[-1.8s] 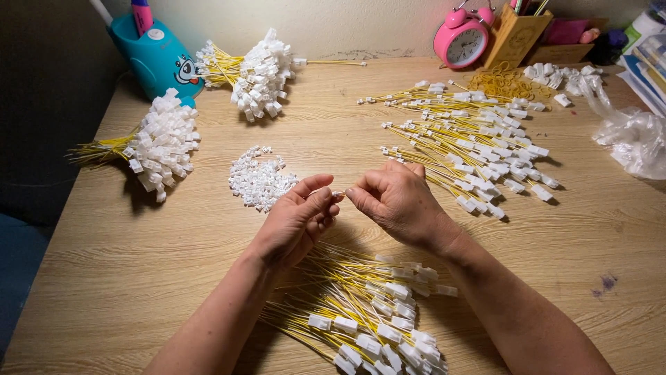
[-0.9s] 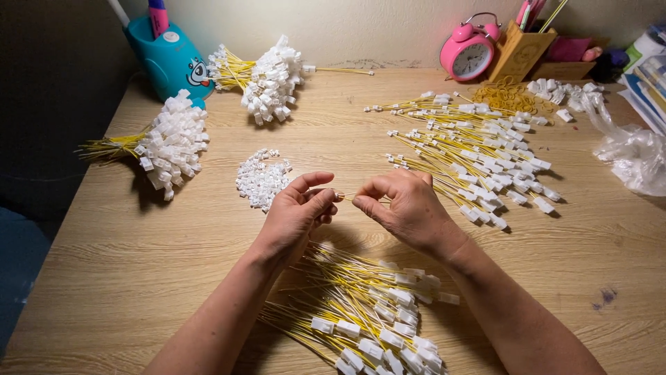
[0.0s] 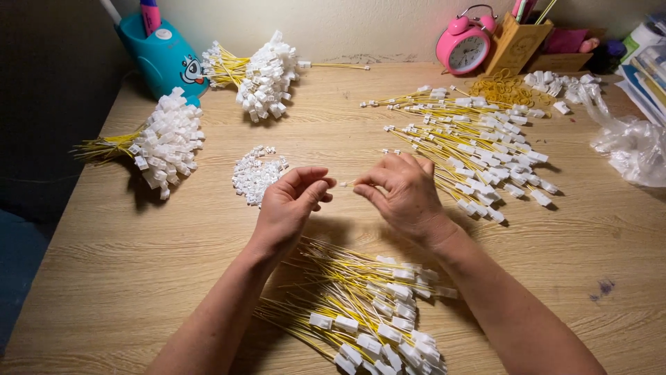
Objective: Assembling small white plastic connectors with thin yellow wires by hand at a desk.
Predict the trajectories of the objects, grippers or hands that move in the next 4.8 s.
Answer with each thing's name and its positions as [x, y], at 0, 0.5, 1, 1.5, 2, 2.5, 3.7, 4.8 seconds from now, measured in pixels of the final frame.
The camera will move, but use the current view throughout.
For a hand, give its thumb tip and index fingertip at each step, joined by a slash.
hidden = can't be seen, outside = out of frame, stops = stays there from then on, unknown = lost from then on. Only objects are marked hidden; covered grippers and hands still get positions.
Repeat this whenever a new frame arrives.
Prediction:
yellow wire pair with white plug: [377, 186] [395, 207] stops
yellow wire pair with white plug: hidden hidden [368, 260] [366, 231] [381, 200] [367, 202] [352, 190] [352, 201]
small white plastic connector: [342, 184] [381, 171] stops
left hand: [327, 184]/[327, 170] [312, 183]/[318, 170] [351, 251]/[349, 247] [349, 211]/[354, 222] [336, 204]/[342, 197] [332, 200]/[335, 198] [306, 190]/[303, 187] [330, 192]/[330, 179]
right hand: [355, 185]/[358, 186] [384, 206]/[382, 208] [379, 264]/[391, 262] [394, 232]/[395, 229] [425, 207]/[427, 196] [385, 208]/[385, 200] [361, 196]/[359, 198] [357, 196]/[353, 201]

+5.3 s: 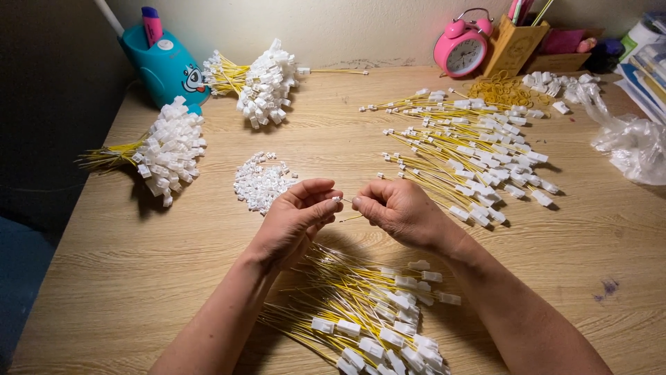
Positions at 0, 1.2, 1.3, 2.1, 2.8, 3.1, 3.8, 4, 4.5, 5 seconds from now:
yellow wire pair with white plug: [355, 209] [359, 210] [359, 210] [346, 209] [351, 196] [343, 203] [349, 198] [351, 199] [354, 203] [346, 202]
left hand: [338, 203]/[332, 183] [347, 204]/[342, 182] [349, 207]/[344, 184] [331, 196]/[332, 182] [329, 195]/[329, 182] [328, 193]/[327, 183] [331, 195]/[332, 183] [332, 197]/[332, 185] [334, 198]/[334, 185] [337, 199]/[336, 184]
right hand: [357, 204]/[356, 214] [357, 206]/[360, 213] [355, 208]/[360, 215] [349, 207]/[347, 211] [350, 206]/[346, 201] [348, 209]/[347, 199] [352, 201]/[356, 204] stops

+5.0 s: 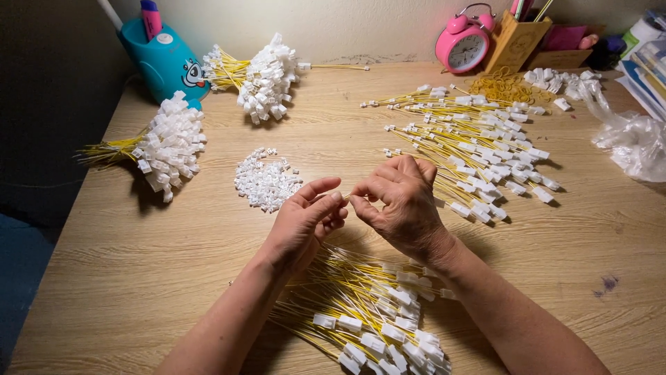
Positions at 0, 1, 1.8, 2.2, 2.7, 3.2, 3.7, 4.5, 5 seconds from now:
yellow wire pair with white plug: [352, 197] [439, 197] stops
yellow wire pair with white plug: hidden [388, 263] [383, 236] [392, 209] [385, 201] [347, 205] [350, 197] [353, 197] [360, 191]
small white plastic connector: [343, 197] [391, 167] [391, 167] [391, 167] [391, 167] [391, 167] [391, 167] [391, 167] hidden
left hand: [339, 195]/[337, 181] [366, 261]/[363, 253] [371, 230]/[376, 208] [363, 252]/[368, 246] [338, 207]/[345, 204] [345, 207]/[349, 207] [284, 160]/[288, 154] [296, 168]/[298, 168] [331, 188]/[336, 179]
right hand: [352, 195]/[358, 201] [415, 268]/[420, 264] [415, 230]/[409, 226] [444, 196]/[445, 196] [432, 202]/[429, 198] [346, 204]/[347, 208] [356, 191]/[356, 200] [357, 190]/[358, 200] [366, 186]/[368, 191]

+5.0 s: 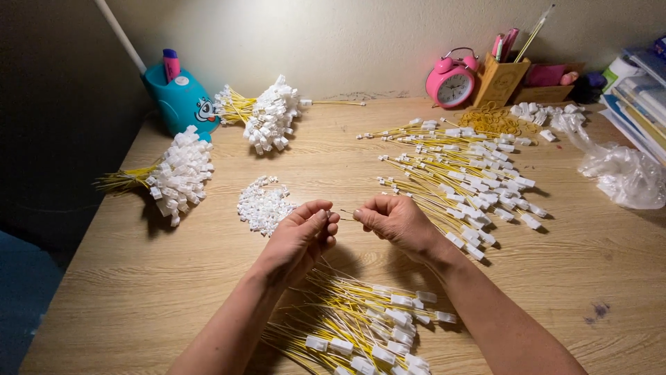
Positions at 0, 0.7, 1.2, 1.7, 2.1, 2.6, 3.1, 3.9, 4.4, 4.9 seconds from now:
yellow wire pair with white plug: [352, 216] [347, 226] [348, 224] [347, 225] [348, 226] [347, 229] [349, 234] [347, 229] [349, 222] [347, 221]
small white plastic connector: [329, 214] [330, 214] [333, 216] [336, 217] [337, 219] [338, 222] [342, 226] [338, 221] stops
left hand: [325, 213]/[330, 204] [323, 212]/[327, 206] [329, 216]/[332, 207] [331, 217]/[335, 212] [332, 219]/[336, 214] [333, 222]/[338, 216] [339, 226]/[341, 221] [333, 221]/[337, 218] stops
right hand: [357, 211]/[360, 216] [348, 221]/[348, 222] [353, 221]/[352, 223] [353, 219]/[355, 223] [353, 220]/[356, 225] [351, 223]/[358, 230] [352, 227]/[357, 232] [348, 225]/[341, 224] [345, 224]/[349, 221] [345, 220]/[356, 221]

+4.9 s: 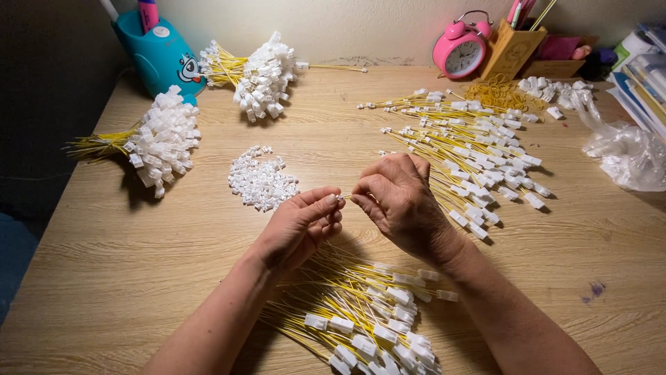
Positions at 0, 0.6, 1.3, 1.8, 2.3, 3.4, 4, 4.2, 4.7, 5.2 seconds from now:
yellow wire pair with white plug: [351, 197] [349, 199] [348, 199] [348, 204] [348, 208] [350, 207] [355, 208] [354, 204] [353, 206] [425, 197]
small white plastic connector: [339, 197] [338, 198] [337, 198] [339, 200] [342, 206] [342, 206] [345, 206] [343, 202] [345, 203] [391, 175]
left hand: [334, 198]/[340, 193] [333, 198]/[338, 194] [330, 198]/[330, 185] [334, 199]/[333, 188] [337, 204]/[336, 192] [340, 208]/[337, 183] [345, 210]/[342, 187] [340, 204]/[335, 180] [343, 205]/[339, 180] [337, 212]/[344, 202]
right hand: [350, 197]/[361, 197] [348, 197]/[362, 200] [345, 194]/[362, 201] [343, 196]/[364, 203] [346, 200]/[363, 208] [347, 213]/[349, 210] [350, 216]/[350, 215] [353, 211]/[350, 210] [355, 212]/[354, 211] [399, 238]/[392, 236]

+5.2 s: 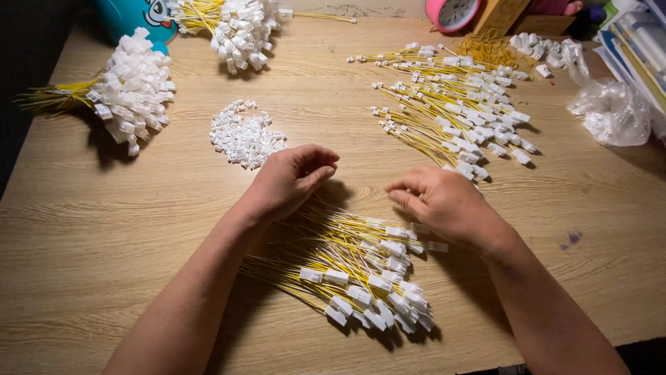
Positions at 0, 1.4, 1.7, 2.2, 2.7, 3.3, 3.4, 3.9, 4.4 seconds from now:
yellow wire pair with white plug: hidden [344, 143] [349, 143] [346, 144] [315, 134] [337, 126] [338, 126] [331, 133] [329, 133]
left hand: [330, 169]/[337, 159] [301, 158]/[288, 140] [298, 121]/[296, 122] [299, 148]/[300, 147] [306, 135]/[309, 130] [285, 179]/[280, 175] [286, 177]/[280, 174] [311, 128]/[315, 120] [307, 126]/[311, 122]
right hand: [394, 194]/[387, 193] [396, 143]/[394, 136] [401, 138]/[398, 129] [393, 146]/[392, 137] [318, 136]/[316, 138] [342, 130]/[341, 131] [342, 129]/[341, 131] [338, 138]/[338, 140] [337, 134]/[336, 139]

